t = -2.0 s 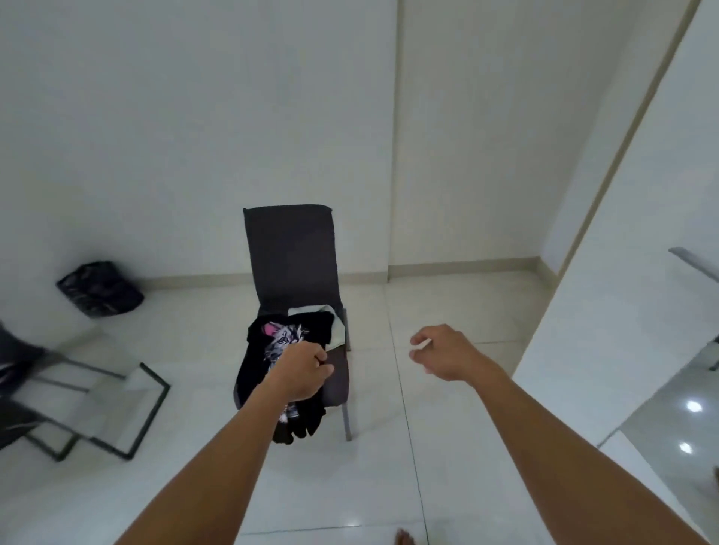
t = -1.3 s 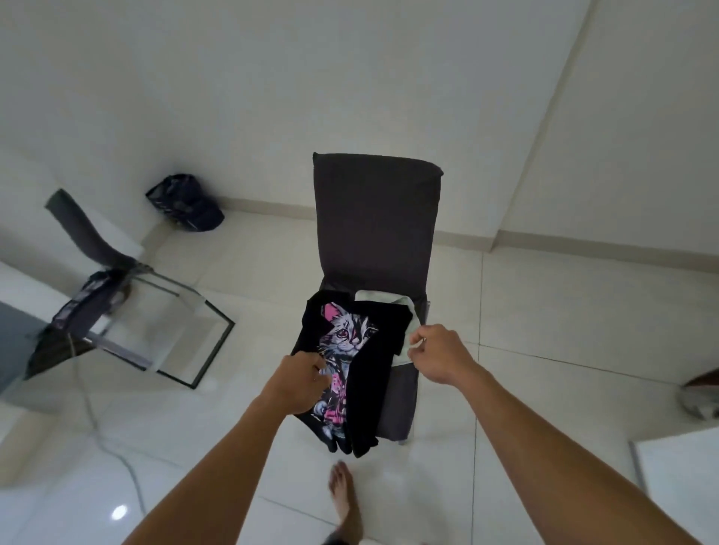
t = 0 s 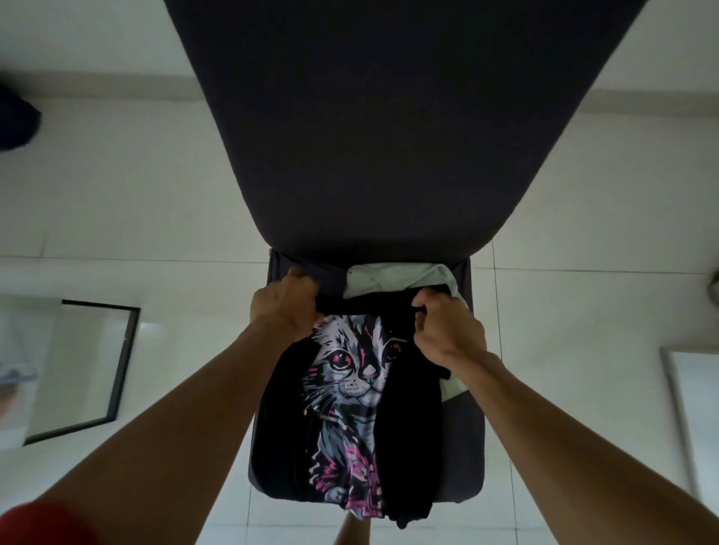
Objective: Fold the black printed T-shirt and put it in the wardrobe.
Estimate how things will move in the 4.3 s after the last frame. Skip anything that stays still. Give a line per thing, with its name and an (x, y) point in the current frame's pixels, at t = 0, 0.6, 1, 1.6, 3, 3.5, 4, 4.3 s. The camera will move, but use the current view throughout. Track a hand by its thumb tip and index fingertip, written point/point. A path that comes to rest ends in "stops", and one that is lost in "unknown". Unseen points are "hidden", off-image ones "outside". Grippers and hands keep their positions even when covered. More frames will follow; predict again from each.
black cat-print T-shirt: (354, 396) outside hidden hidden outside outside (366, 408) (366, 402)

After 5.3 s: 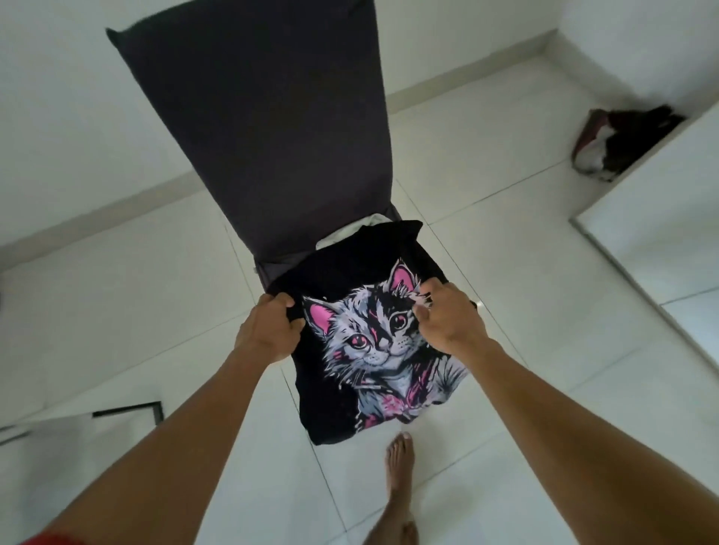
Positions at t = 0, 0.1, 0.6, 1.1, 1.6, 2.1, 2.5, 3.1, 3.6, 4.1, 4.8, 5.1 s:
black cat-print T-shirt: (371, 331) (371, 331) (371, 331) (373, 322) (371, 327) (371, 327) (373, 327) (374, 324) (375, 324) (386, 319) (391, 316) (393, 310)
left hand: (300, 320)/(288, 302) (300, 340)/(290, 322) (285, 378)/(283, 365) (306, 399)/(302, 386) (305, 398)/(301, 387) (310, 381)/(318, 371) (314, 375)/(324, 360) (272, 321)/(277, 312) (260, 273)/(270, 267) (319, 252)/(325, 226) (333, 264)/(319, 260) (323, 272)/(314, 262)
right hand: (417, 302)/(422, 287) (421, 330)/(424, 314) (363, 432)/(361, 425) (313, 428)/(323, 425) (332, 428)/(331, 430) (342, 409)/(341, 418) (368, 444)/(357, 427) (377, 438)/(371, 412) (382, 437)/(389, 429) (419, 403)/(411, 412) (455, 372)/(463, 371) (399, 323)/(413, 316)

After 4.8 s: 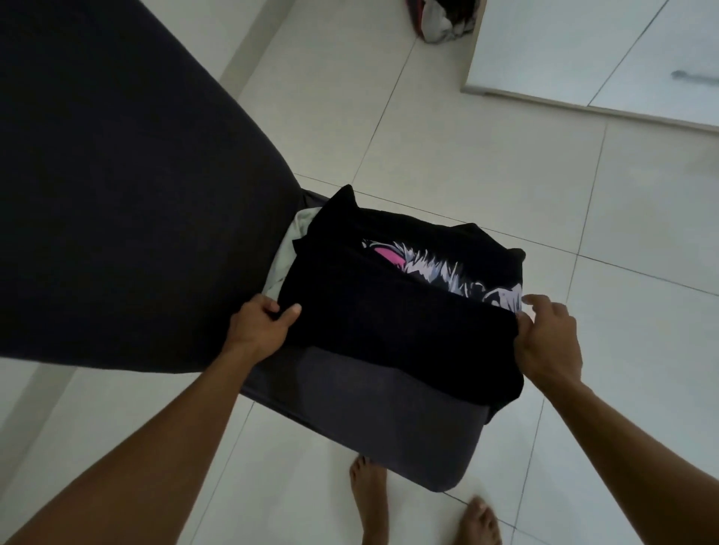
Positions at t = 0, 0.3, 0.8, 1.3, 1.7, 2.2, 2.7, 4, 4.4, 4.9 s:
black cat-print T-shirt: (402, 306) (395, 298) (383, 302) (379, 302) (378, 306) (382, 303) (391, 302) (392, 316) (383, 328) (374, 323)
left hand: (300, 307)/(280, 314) (295, 324)/(276, 320) (280, 340)/(270, 324) (273, 350)/(268, 341) (260, 339)/(257, 338) (262, 334)/(255, 341) (278, 339)/(265, 332) (252, 348)/(247, 329) (229, 347)/(226, 324) (274, 353)/(252, 344)
right hand: (524, 311)/(526, 302) (426, 311)/(433, 290) (417, 304)/(424, 290) (405, 310)/(418, 290) (412, 318)/(422, 295) (429, 299)/(443, 286) (467, 392)/(471, 415) (491, 431)/(495, 426) (513, 460)/(515, 444) (424, 361)/(435, 353)

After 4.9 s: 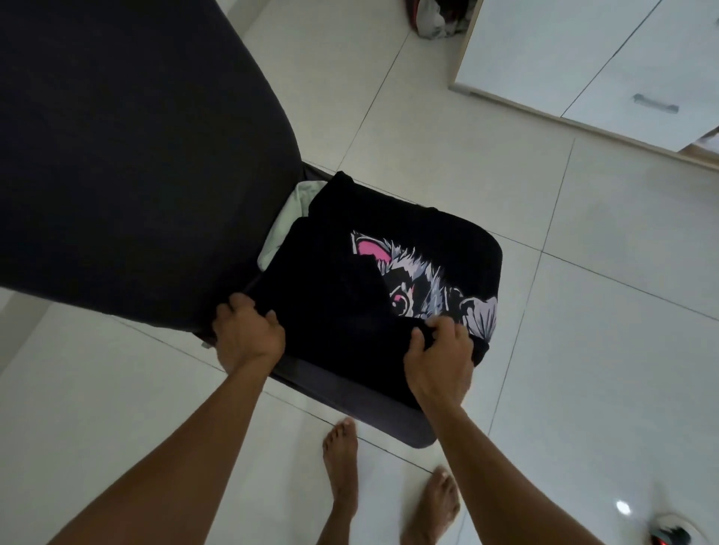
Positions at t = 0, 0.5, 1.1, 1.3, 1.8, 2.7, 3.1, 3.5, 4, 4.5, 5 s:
left hand: (270, 316)/(249, 307) (298, 302)/(281, 301) (304, 277)/(287, 290) (328, 248)/(315, 236) (321, 228)/(314, 221) (271, 290)/(275, 288) (286, 293)/(283, 299) (280, 316)/(264, 295) (297, 265)/(295, 262) (337, 257)/(327, 248) (440, 208)/(445, 195)
right hand: (417, 328)/(426, 321) (396, 258)/(397, 260) (383, 265)/(404, 256) (386, 266)/(393, 260) (393, 257)/(405, 248) (380, 341)/(384, 329) (366, 325)/(384, 318) (376, 329)/(386, 317) (386, 300)/(390, 301) (413, 278)/(409, 278) (479, 230)/(477, 218)

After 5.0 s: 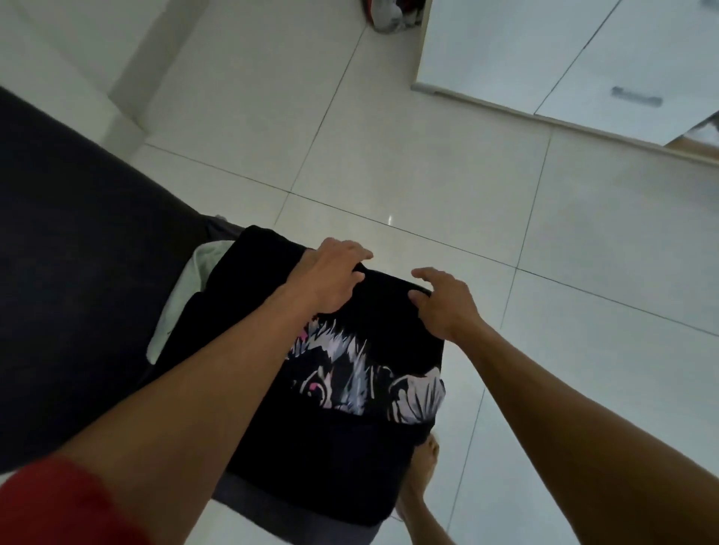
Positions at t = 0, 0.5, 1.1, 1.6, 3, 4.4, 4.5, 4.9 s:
black cat-print T-shirt: (315, 376) (318, 380) (318, 375) (313, 380) (308, 398) (304, 382) (304, 379) (292, 394)
left hand: (362, 270)/(371, 250) (381, 257)/(372, 264) (374, 283)/(368, 270) (361, 283)/(347, 271) (183, 455)/(197, 416) (190, 274)/(205, 269) (186, 279)/(202, 269) (198, 286)/(198, 270)
right hand: (413, 290)/(413, 271) (423, 270)/(418, 275) (409, 293)/(415, 288) (449, 336)/(450, 313) (377, 471)/(382, 452) (195, 457)/(201, 469) (190, 467)/(204, 478) (303, 357)/(301, 321)

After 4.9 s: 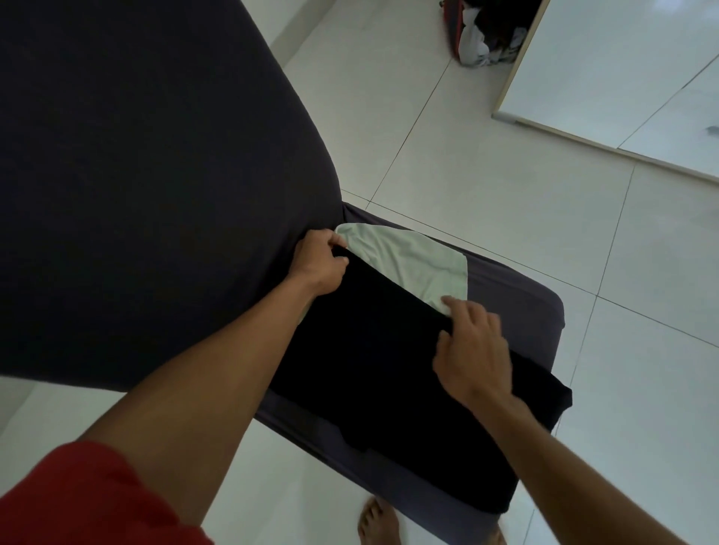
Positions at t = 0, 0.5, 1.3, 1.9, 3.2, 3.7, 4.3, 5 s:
left hand: (344, 258)/(343, 245) (312, 281)/(314, 259) (341, 404)/(323, 407) (361, 419)/(357, 371) (340, 353)/(328, 334) (324, 317)/(326, 291) (336, 309)/(338, 272) (343, 289)/(334, 253)
right hand: (443, 334)/(441, 300) (427, 362)/(429, 343) (375, 442)/(368, 411) (389, 402)/(395, 413) (428, 366)/(432, 346) (429, 351)/(430, 339) (432, 355)/(442, 332) (452, 345)/(449, 327)

